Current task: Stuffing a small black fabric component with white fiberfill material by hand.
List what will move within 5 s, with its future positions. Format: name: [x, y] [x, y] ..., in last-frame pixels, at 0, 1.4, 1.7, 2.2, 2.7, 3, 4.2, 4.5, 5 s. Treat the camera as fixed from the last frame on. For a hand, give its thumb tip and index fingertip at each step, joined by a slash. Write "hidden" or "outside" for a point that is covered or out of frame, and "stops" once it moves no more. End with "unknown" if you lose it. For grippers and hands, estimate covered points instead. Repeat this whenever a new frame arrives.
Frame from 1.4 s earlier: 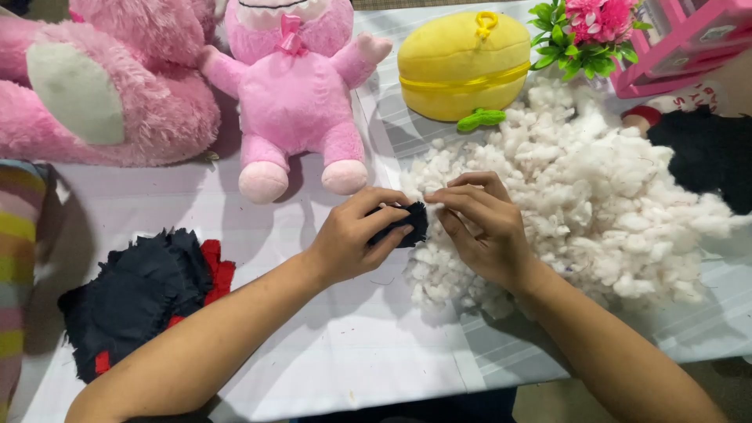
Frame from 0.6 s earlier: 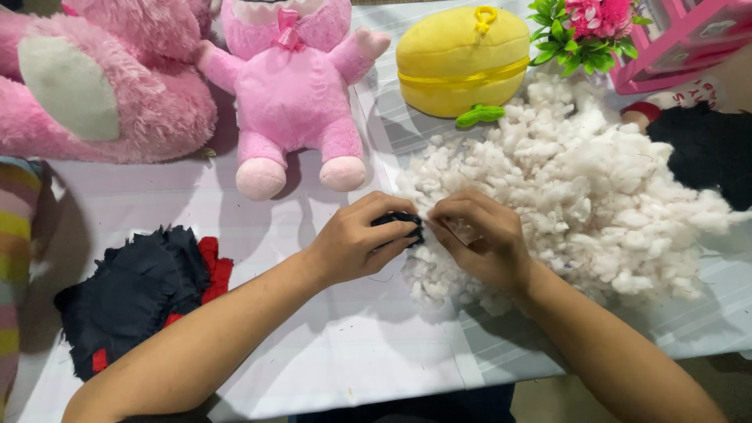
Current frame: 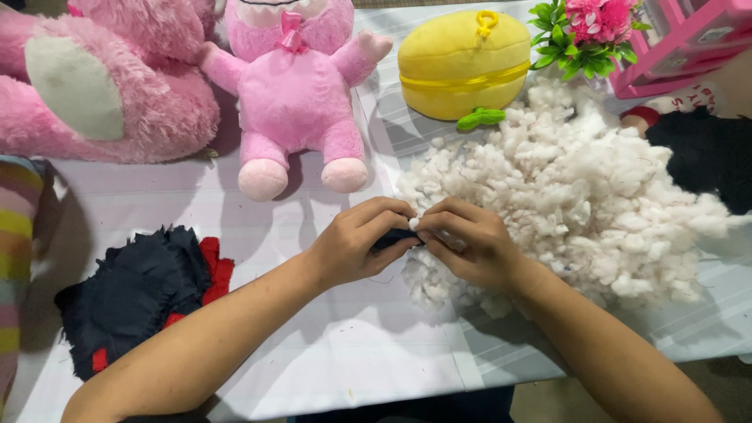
small black fabric pouch: [399, 235] [409, 224] [412, 225] [409, 231] [411, 238] [407, 229] [413, 228] stops
right hand: [422, 232]/[413, 230] [435, 212]/[421, 214] [442, 205]/[442, 205] [425, 220]/[416, 227] [427, 224]/[416, 215] [424, 229]/[416, 226] [435, 219]/[425, 217] [434, 211]/[445, 209] [434, 211]/[421, 194]

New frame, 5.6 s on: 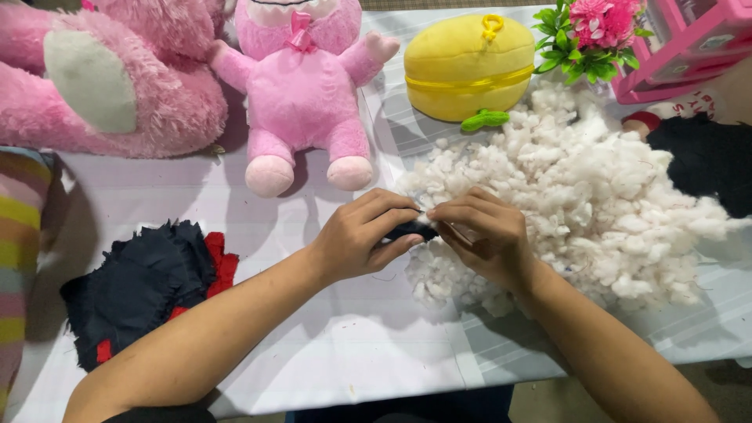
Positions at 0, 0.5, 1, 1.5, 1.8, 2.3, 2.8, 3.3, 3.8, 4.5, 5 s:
small black fabric pouch: [411, 229] [417, 234] [421, 234] [418, 231] [417, 233] [406, 231] [411, 231] [405, 233] [412, 226] [421, 218] [423, 215]
right hand: [430, 215]/[425, 217] [428, 221]/[421, 227] [438, 214]/[434, 221] [451, 212]/[441, 205] [433, 224]/[424, 220] [433, 223]/[417, 227] [426, 229]/[424, 221] [432, 223]/[421, 230] [432, 220]/[431, 223] [448, 198]/[458, 200] [452, 193]/[456, 192]

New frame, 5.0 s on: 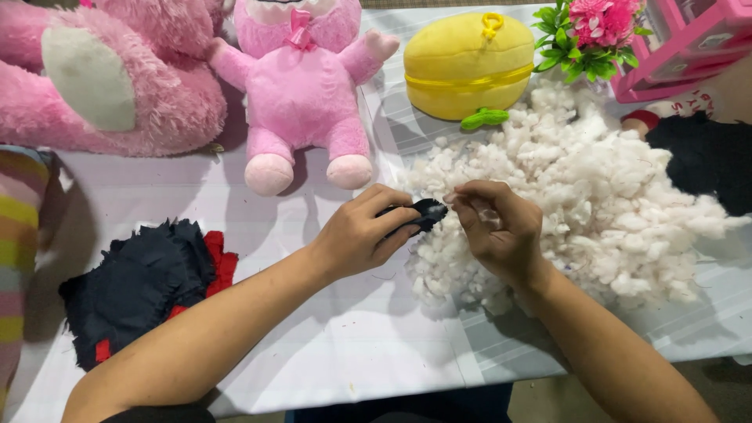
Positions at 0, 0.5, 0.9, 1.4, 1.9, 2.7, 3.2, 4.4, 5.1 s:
small black fabric pouch: [423, 214] [410, 223] [411, 222] [418, 218] [416, 226] [413, 227] [448, 196] [431, 201] [434, 197]
left hand: [414, 222]/[416, 217] [416, 228]/[420, 218] [410, 225]/[420, 217] [407, 220]/[415, 220] [411, 226]/[417, 223] [407, 221]/[420, 197] [401, 212]/[415, 199] [394, 218]/[410, 223] [414, 240]/[413, 239]
right hand: [452, 191]/[456, 191] [428, 216]/[422, 217] [428, 219]/[428, 215] [461, 200]/[442, 194] [426, 229]/[422, 224] [437, 225]/[425, 225] [482, 190]/[478, 195] [426, 217]/[457, 206] [438, 212]/[457, 212]

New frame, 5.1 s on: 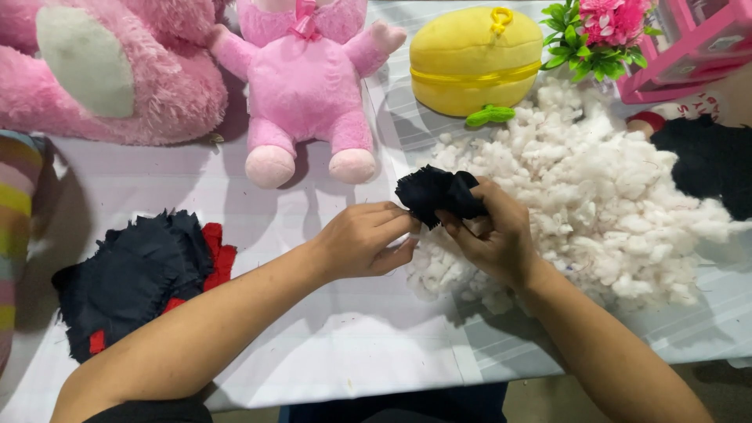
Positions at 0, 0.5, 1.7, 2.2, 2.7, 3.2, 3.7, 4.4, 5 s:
small black fabric pouch: [438, 194] [461, 173] [425, 197] [429, 196] [441, 183] [455, 168] [453, 174] [442, 195] [421, 221]
left hand: [417, 237]/[416, 235] [414, 226]/[417, 226] [419, 228]/[428, 229] [419, 223]/[423, 224] [414, 223]/[426, 220] [412, 222]/[425, 227] [410, 220]/[425, 223] [410, 221]/[421, 221] [417, 233]/[419, 238]
right hand: [442, 209]/[461, 210] [473, 196]/[489, 196] [424, 227]/[436, 205] [430, 211]/[439, 206] [449, 203]/[459, 193] [460, 194]/[479, 184] [459, 199]/[480, 192] [435, 211]/[464, 197] [428, 230]/[405, 225]

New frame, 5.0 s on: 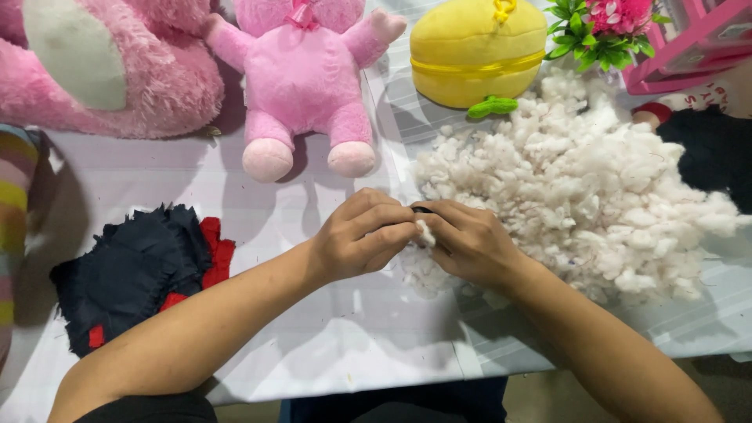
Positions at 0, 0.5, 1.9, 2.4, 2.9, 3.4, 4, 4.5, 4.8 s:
left hand: [418, 227]/[420, 232] [419, 223]/[419, 226] [418, 220]/[425, 208] [417, 218]/[424, 215] [417, 221]/[423, 219] [419, 222]/[425, 216] [420, 217]/[426, 211] [425, 216]/[430, 209] [422, 221]/[430, 202]
right hand: [429, 224]/[405, 220] [420, 233]/[418, 223] [437, 232]/[434, 207] [435, 231]/[431, 206] [435, 233]/[429, 208] [435, 227]/[426, 211] [437, 229]/[430, 209] stops

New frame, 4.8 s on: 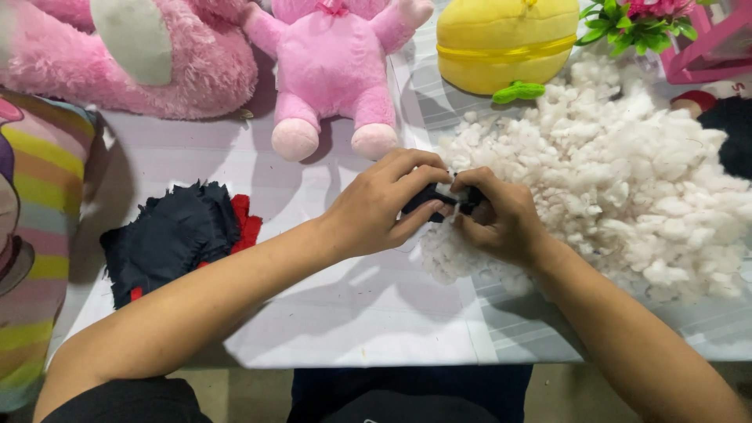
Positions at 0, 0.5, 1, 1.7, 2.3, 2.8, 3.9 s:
small black fabric pouch: [437, 200] [437, 195] [441, 187] [438, 174] [464, 191] [484, 187] [535, 213]
left hand: [440, 200]/[449, 181] [357, 277]/[345, 228] [393, 291]/[381, 251] [393, 303]/[393, 269] [397, 302]/[390, 269] [396, 296]/[394, 263] [362, 76]/[264, 8]
right hand: [454, 212]/[453, 191] [451, 205]/[456, 192] [459, 195]/[464, 187] [459, 175]/[460, 167] [487, 200]/[477, 179] [503, 190]/[495, 169] [636, 259]/[691, 210]

